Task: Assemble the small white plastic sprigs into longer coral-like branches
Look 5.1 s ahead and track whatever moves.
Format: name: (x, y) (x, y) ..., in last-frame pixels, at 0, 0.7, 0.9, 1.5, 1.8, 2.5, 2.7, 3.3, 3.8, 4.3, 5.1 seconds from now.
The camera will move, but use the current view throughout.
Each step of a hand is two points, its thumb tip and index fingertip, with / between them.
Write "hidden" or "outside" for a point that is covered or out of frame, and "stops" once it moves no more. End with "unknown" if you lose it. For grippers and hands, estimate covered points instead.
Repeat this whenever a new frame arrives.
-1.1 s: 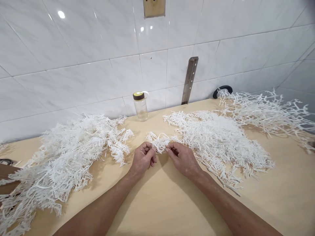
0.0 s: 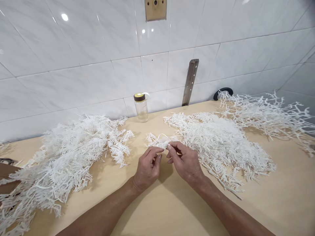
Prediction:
white plastic coral branch: (160, 142) (165, 144) (166, 146) (168, 144) (162, 144) (159, 145) stops
left hand: (160, 157)/(165, 151) (164, 147)/(171, 140) (169, 148)/(175, 145) (169, 144)/(170, 148) (169, 146)/(166, 150) (166, 144)/(164, 147) (167, 144)/(164, 147) (167, 144)/(164, 148) (167, 142)/(166, 145) (165, 141)/(163, 146) (169, 141)/(165, 147)
right hand: (168, 147)/(167, 148) (170, 149)/(166, 154) (171, 150)/(168, 156) (176, 146)/(174, 151) (172, 145)/(170, 150) (171, 144)/(170, 150) (171, 145)/(169, 151) (168, 148)/(166, 149) (167, 147)/(169, 151) stops

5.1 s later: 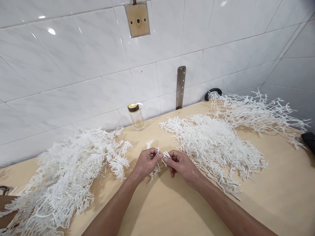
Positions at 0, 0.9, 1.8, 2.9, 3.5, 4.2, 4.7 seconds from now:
right hand: (164, 158)/(167, 162) (168, 155)/(168, 159) (180, 149)/(178, 151) (170, 154)/(171, 156) (168, 157)/(167, 158) (167, 156)/(168, 161) (175, 154)/(173, 158)

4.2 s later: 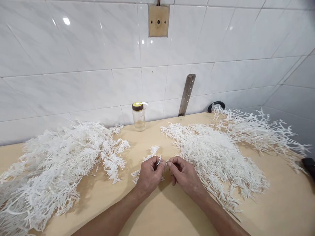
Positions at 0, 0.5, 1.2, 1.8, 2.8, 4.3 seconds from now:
right hand: (167, 161)/(168, 166) (175, 160)/(172, 164) (170, 163)/(168, 162) (172, 163)/(169, 165) (170, 162)/(167, 160) (169, 165)/(168, 169)

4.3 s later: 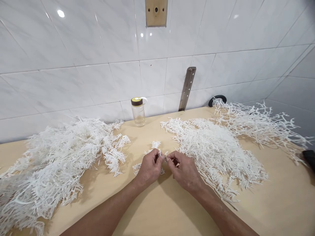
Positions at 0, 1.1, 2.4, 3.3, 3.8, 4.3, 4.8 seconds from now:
left hand: (165, 155)/(162, 162) (165, 155)/(162, 162) (164, 155)/(161, 163) (164, 153)/(161, 160) (164, 153)/(162, 159) (164, 153)/(162, 160) (161, 150)/(158, 157)
right hand: (169, 159)/(167, 162) (172, 156)/(173, 158) (168, 160)/(168, 164) (165, 158)/(164, 160) (164, 159)/(164, 163) (179, 153)/(179, 155) (165, 178)/(162, 183)

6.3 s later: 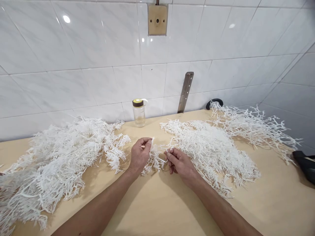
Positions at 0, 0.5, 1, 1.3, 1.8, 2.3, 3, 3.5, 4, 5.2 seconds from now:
white plastic coral branch: (155, 160) (155, 153) (160, 153) (160, 157) (156, 151) (159, 157) (160, 156) (161, 155) (162, 150) (163, 153)
left hand: (152, 141)/(153, 141) (151, 152)/(156, 145) (163, 159)/(168, 159) (163, 151)/(164, 158) (155, 140)/(154, 145) (165, 147)/(163, 150) (165, 149)/(161, 153) (162, 151)/(159, 155) (161, 158)/(160, 163) (162, 155)/(164, 156)
right hand: (165, 152)/(167, 158) (167, 150)/(164, 155) (170, 149)/(170, 153) (168, 151)/(164, 148) (169, 150)/(170, 155) (172, 148)/(170, 153) (176, 146)/(175, 147) (184, 141)/(183, 143) (183, 141)/(182, 143) (172, 148)/(172, 151)

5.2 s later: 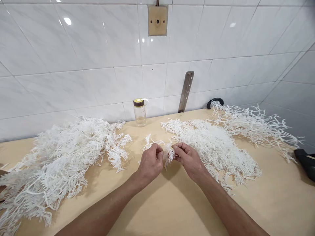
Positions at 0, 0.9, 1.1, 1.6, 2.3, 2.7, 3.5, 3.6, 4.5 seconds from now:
white plastic coral branch: (163, 151) (162, 151) (161, 150) (162, 150) (161, 148) (162, 147) (161, 144) (163, 144) (161, 147)
left hand: (163, 153)/(165, 154) (166, 148)/(160, 153) (166, 149)/(160, 153) (168, 149)/(163, 154) (166, 147)/(162, 154) (167, 150)/(165, 153) (167, 151)/(166, 153) (169, 152)/(169, 154) (163, 144)/(159, 148)
right hand: (173, 146)/(172, 149) (169, 151)/(168, 152) (169, 151)/(169, 151) (170, 149)/(170, 151) (170, 150)/(168, 153) (171, 151)/(169, 149) (175, 145)/(172, 156) stops

